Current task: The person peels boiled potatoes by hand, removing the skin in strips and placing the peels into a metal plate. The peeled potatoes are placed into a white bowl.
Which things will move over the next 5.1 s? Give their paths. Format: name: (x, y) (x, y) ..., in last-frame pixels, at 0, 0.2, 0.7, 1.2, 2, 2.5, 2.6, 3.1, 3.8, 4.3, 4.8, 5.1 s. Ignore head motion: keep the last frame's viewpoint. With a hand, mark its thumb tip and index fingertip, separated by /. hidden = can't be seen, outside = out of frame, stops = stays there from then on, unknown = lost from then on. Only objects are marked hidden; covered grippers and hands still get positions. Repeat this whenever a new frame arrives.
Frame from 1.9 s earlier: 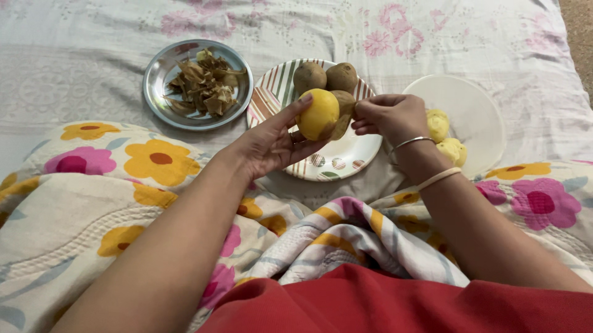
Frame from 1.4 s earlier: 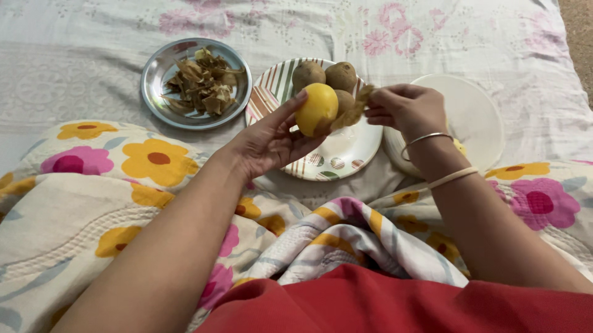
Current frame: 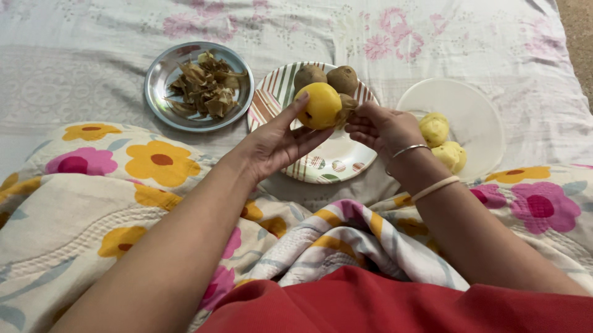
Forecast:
deep yellow boiled potato: (319, 105) (317, 105) (315, 94) (313, 97) (325, 105) (321, 117) (323, 119) (323, 101) (316, 134) (327, 143) stops
long strip of potato peel: (347, 108) (350, 106) (345, 99) (340, 108) (350, 103) (334, 105) (335, 108) (367, 86) (381, 87) (357, 106) (336, 122) (336, 137)
left hand: (304, 97)/(321, 107) (300, 94)/(321, 107) (299, 88)/(317, 94) (302, 94)/(314, 95) (307, 99)/(320, 106) (309, 93)/(320, 111) (311, 97)/(321, 113) (299, 85)/(324, 97) (321, 124)/(316, 119) (352, 139)/(315, 83) (323, 114)/(327, 114) (315, 101)/(315, 105)
right hand: (364, 102)/(356, 111) (372, 103)/(366, 109) (350, 97)/(350, 99) (346, 97)/(343, 98) (356, 103)/(354, 104) (342, 108)/(345, 102) (342, 107)/(345, 105) (394, 81)/(385, 86) (415, 74)/(403, 76) (383, 91)/(373, 98) (357, 106)/(359, 102) (320, 117)/(320, 107)

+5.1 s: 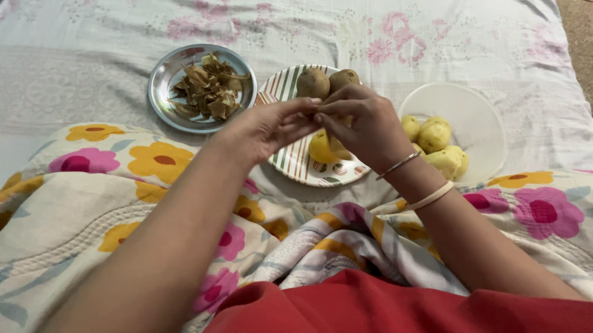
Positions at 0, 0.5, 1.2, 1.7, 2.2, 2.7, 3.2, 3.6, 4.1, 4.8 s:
deep yellow boiled potato: (327, 146) (327, 146) (327, 146) (328, 141) (392, 85) (454, 109) (431, 103) stops
round brown-skinned potato with pale flesh: (313, 85) (313, 85) (313, 85) (313, 85) (313, 85) (319, 73) (317, 77) (328, 97) (320, 126) (325, 132)
long strip of potato peel: (335, 139) (213, 78) hidden hidden hidden hidden hidden hidden hidden hidden
left hand: (315, 102)/(315, 106) (207, 55)/(199, 45) (269, 78)/(257, 68) (269, 106)/(262, 98) (289, 102)/(276, 88) (325, 82)/(293, 64) (331, 89)/(287, 67) (330, 105)/(325, 101) (337, 148)/(322, 115) (330, 143)/(326, 124)
right hand: (320, 118)/(320, 108) (357, 114)/(351, 107) (360, 134)/(355, 131) (312, 163)/(343, 125) (369, 108)/(407, 76) (432, 130)/(468, 106) (422, 126)/(454, 87) (365, 107)/(363, 97) (344, 129)/(340, 122) (348, 124)/(347, 116)

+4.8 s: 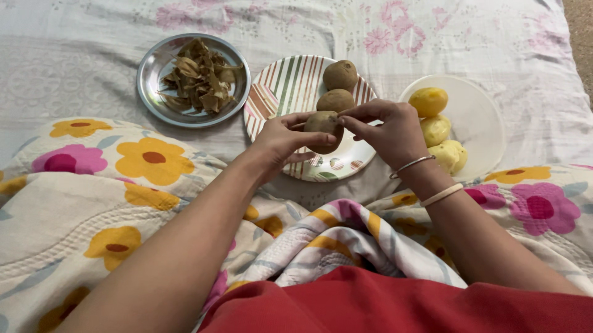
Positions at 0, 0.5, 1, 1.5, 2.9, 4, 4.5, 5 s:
round brown-skinned potato with pale flesh: (323, 131) (321, 138) (323, 139) (328, 129) (320, 115) (327, 104) (316, 108) (319, 108)
crumpled bunch of potato peel: hidden hidden hidden hidden hidden (366, 98) (347, 101) (339, 106)
left hand: (328, 142)/(325, 122) (326, 151)/(325, 124) (326, 149)/(325, 125) (323, 138)/(326, 112) (337, 135)/(315, 100) (322, 110)/(331, 102) (325, 119)/(301, 102) (330, 122)/(303, 102)
right hand: (347, 122)/(346, 114) (342, 130)/(343, 123) (341, 128)/(345, 121) (361, 109)/(358, 112) (344, 110)/(346, 111) (388, 91)/(381, 97) (354, 98)/(355, 99) (343, 104)/(348, 101)

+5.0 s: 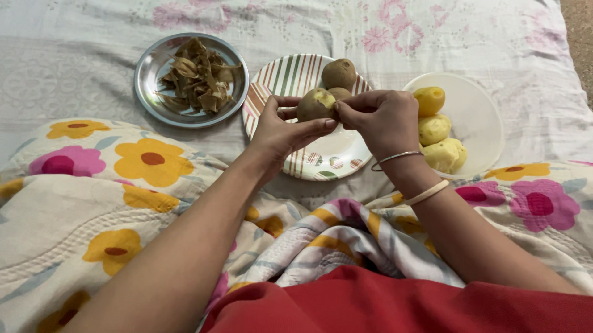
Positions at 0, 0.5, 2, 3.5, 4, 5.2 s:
round brown-skinned potato with pale flesh: (317, 109) (322, 111) (328, 118) (326, 108) (325, 113) (325, 97)
crumpled bunch of potato peel: (337, 106) hidden (353, 105) (360, 105) (347, 96) (383, 101)
left hand: (329, 122)/(301, 102) (331, 121)/(309, 103) (318, 118)/(328, 112) (310, 109)/(326, 101) (317, 115)/(324, 101) (298, 91)/(335, 102)
right hand: (341, 105)/(346, 101) (345, 103)/(351, 107) (358, 97)/(357, 102) (371, 96)/(373, 99) (354, 97)/(354, 96) (403, 88)/(402, 94)

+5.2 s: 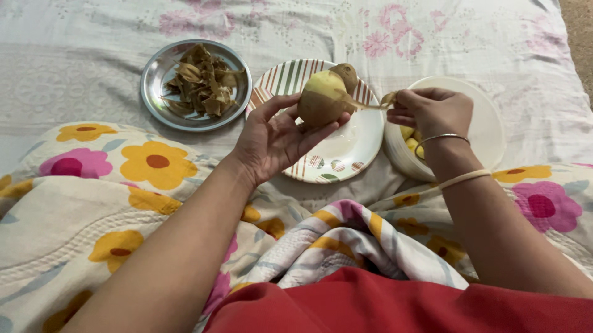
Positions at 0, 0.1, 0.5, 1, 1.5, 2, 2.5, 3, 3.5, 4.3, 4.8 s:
round brown-skinned potato with pale flesh: (322, 98) (318, 98) (316, 104) (320, 111) (319, 100) (318, 112) (318, 115) (317, 111) (318, 111) (316, 109) (319, 105)
crumpled bunch of potato peel: (380, 102) (379, 96) (337, 94) (343, 101) (375, 102) (337, 97) (339, 104) (363, 102) (343, 102) (340, 101) (348, 96)
left hand: (295, 93)/(332, 103) (299, 91)/(328, 101) (306, 104)/(321, 107) (313, 113)/(326, 112) (298, 91)/(328, 105) (306, 105)/(320, 109) (311, 109)/(322, 111) (299, 102)/(315, 109) (305, 104)/(315, 106) (306, 101)/(315, 105) (297, 95)/(319, 103)
right hand: (400, 89)/(399, 95) (393, 85)/(394, 92) (342, 98)/(344, 93) (343, 103)/(348, 106) (385, 96)/(383, 101) (348, 100)/(354, 94) (343, 108)/(348, 99) (373, 97)/(372, 101) (348, 99)/(349, 98) (345, 98)/(346, 96) (353, 91)/(349, 96)

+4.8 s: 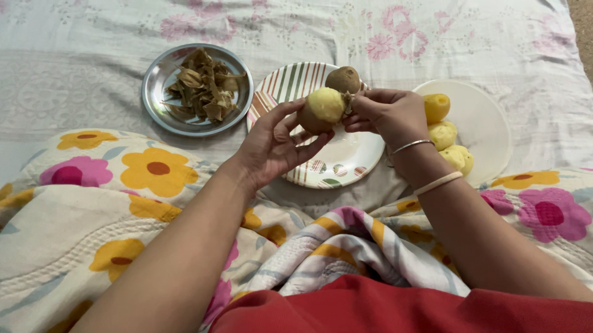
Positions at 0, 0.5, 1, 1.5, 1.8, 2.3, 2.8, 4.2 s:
round brown-skinned potato with pale flesh: (321, 110) (322, 104) (315, 103) (316, 101) (315, 100) (308, 132) (302, 138) (306, 131)
crumpled bunch of potato peel: (350, 101) (374, 95) (380, 88) (373, 80) (372, 74) (369, 74) (347, 102) hidden
left hand: (299, 101)/(321, 108) (294, 100)/(326, 106) (287, 96)/(316, 107) (289, 93)/(315, 102) (287, 91)/(317, 99) (316, 134)/(297, 115) (333, 111)/(335, 90) (316, 128)/(293, 126)
right hand: (355, 96)/(351, 101) (394, 87)/(387, 95) (400, 85)/(394, 93) (393, 77)/(386, 84) (392, 72)/(386, 80) (391, 73)/(384, 79) (364, 101)/(354, 106) (368, 110)/(360, 111)

